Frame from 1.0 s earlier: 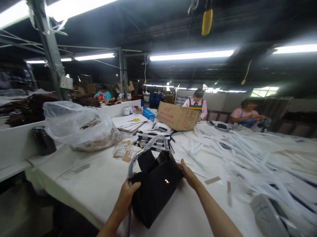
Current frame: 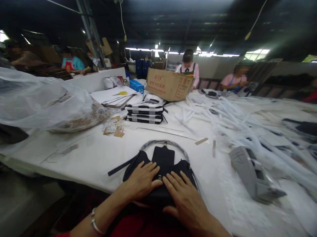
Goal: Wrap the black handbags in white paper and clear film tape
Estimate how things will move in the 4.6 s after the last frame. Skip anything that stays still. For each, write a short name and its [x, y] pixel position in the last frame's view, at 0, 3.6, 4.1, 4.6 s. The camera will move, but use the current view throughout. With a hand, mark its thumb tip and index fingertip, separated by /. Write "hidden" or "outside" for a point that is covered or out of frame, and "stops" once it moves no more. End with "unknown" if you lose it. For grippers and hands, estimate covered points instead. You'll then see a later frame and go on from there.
black handbag: [159, 176] hidden hidden [166, 170]
right hand: [164, 210]/[161, 180] outside outside unknown

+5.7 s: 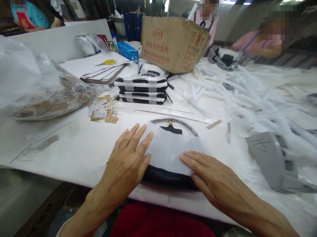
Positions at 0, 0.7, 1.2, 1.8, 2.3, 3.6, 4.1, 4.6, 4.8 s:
black handbag: [168, 165] [171, 163] [173, 169] [171, 172] [170, 169] [171, 166] stops
white paper sheet: [168, 148] [171, 140] [175, 146] [172, 156] stops
left hand: [147, 153]/[154, 137] [176, 158]/[173, 156] [179, 163]/[168, 164] [163, 176]/[168, 173] [166, 183]/[173, 175] [172, 208]/[168, 175] [170, 205]/[167, 180] [169, 196]/[170, 173] [171, 192]/[176, 169]
right hand: [196, 172]/[182, 158] [193, 154]/[187, 154] [190, 161]/[181, 153] [197, 173]/[181, 168] [181, 190]/[170, 169] [165, 198]/[170, 171] [169, 198]/[171, 176] [183, 196]/[176, 177] [188, 196]/[177, 178]

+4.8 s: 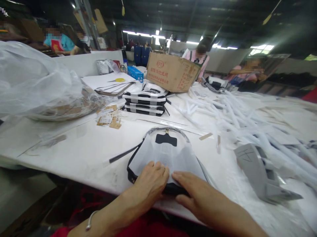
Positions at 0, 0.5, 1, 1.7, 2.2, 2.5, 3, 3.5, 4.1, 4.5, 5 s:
black handbag: [166, 165] [164, 168] [166, 168] [164, 168] [166, 167] [166, 169] [166, 168] [165, 171] [165, 174] [165, 176] [163, 174]
white paper sheet: [166, 158] [166, 163] [166, 166] [164, 165] [166, 162] [165, 163] [165, 164] [164, 166] [163, 167] [162, 170] [160, 165]
left hand: [164, 194]/[169, 171] [169, 209]/[168, 166] [162, 154]/[162, 155] [167, 158]/[158, 149] [168, 156]/[159, 149] [168, 155]/[158, 151] [169, 156]/[159, 153] [163, 158]/[157, 148] [161, 154]/[151, 147] [155, 158]/[156, 147] [160, 186]/[165, 181]
right hand: [178, 192]/[170, 175] [161, 157]/[157, 156] [167, 153]/[165, 155] [165, 150]/[169, 153] [167, 145]/[171, 146] [164, 145]/[170, 154] [168, 143]/[172, 134] [168, 146]/[168, 143] [166, 157]/[162, 155] [167, 170]/[163, 169] [168, 179]/[161, 177]

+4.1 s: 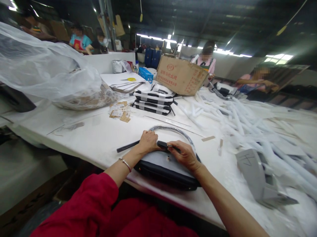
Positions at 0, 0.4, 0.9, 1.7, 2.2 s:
black handbag: [167, 165] [168, 166] [166, 163] [166, 165] [167, 154]
white paper sheet: [166, 159] [164, 161] [164, 155] [164, 156] [167, 146]
left hand: [165, 148]/[156, 141] [160, 150]/[161, 141] [163, 172]/[167, 169] [165, 177]/[166, 175] [164, 161]/[173, 154]
right hand: [170, 149]/[166, 147] [170, 160]/[166, 159] [170, 167]/[164, 166] [169, 167]/[168, 171] [172, 167]/[174, 158]

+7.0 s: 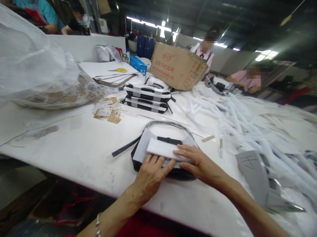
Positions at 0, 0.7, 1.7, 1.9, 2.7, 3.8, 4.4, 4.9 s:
black handbag: [163, 155] [166, 153] [168, 156] [167, 156] [169, 158] [169, 150] [167, 152] [166, 155]
white rectangular foam pad: [167, 150] [162, 149] [164, 153] [164, 153] [168, 160] [167, 155] stops
white foam tube: hidden hidden hidden hidden hidden hidden [194, 104] [233, 136]
left hand: [163, 168]/[174, 159] [162, 169]/[169, 164] [163, 172]/[167, 171] [163, 170]/[167, 170] [162, 170]/[172, 160] unknown
right hand: [182, 163]/[175, 152] [175, 160]/[168, 154] [179, 165]/[174, 156] [178, 165]/[173, 157] [177, 174]/[172, 161] [184, 166]/[178, 162] [192, 109]/[195, 106] [237, 146]/[229, 146]

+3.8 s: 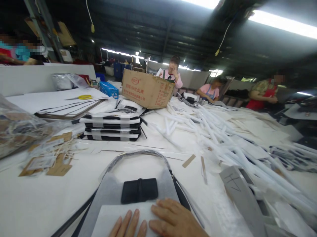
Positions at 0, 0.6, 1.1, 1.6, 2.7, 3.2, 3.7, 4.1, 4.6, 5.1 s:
black handbag: [136, 207] [134, 214] [131, 220] [136, 222] [140, 217] [137, 227] [139, 220] [139, 219] [138, 209] [132, 209]
white paper sheet: [136, 201] [136, 201] [136, 201] [136, 201] [136, 201] [136, 201] [136, 201] [140, 189] [141, 179] [135, 182]
white rectangular foam pad: [134, 221] [134, 219] [133, 218] [138, 213] [140, 214] [137, 231] [140, 218] [140, 211] [142, 196] [137, 198]
white foam tube: hidden [168, 124] [207, 163] outside outside outside outside outside [135, 223] [117, 227]
right hand: [159, 232]/[150, 227] [167, 129]/[170, 125] [215, 177]/[208, 177] outside outside outside outside/[149, 225] outside/[152, 219] [160, 219]/[151, 200] [153, 213]/[149, 202]

